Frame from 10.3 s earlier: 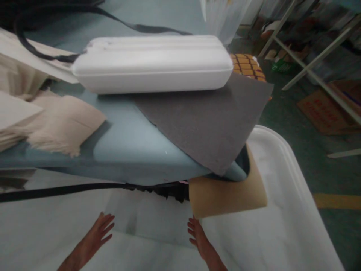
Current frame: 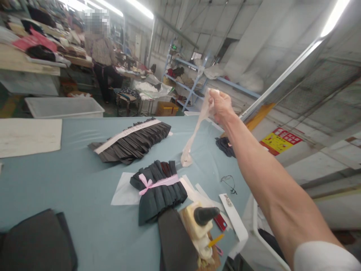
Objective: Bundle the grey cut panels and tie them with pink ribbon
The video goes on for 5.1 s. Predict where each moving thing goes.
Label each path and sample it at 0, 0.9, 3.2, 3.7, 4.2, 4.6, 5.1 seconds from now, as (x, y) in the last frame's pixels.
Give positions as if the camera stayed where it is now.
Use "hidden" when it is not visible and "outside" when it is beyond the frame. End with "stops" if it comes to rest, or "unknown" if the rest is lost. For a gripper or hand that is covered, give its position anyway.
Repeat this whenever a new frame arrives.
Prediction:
knotted cream fabric strip with writing: (193, 139) hidden outside outside outside outside outside

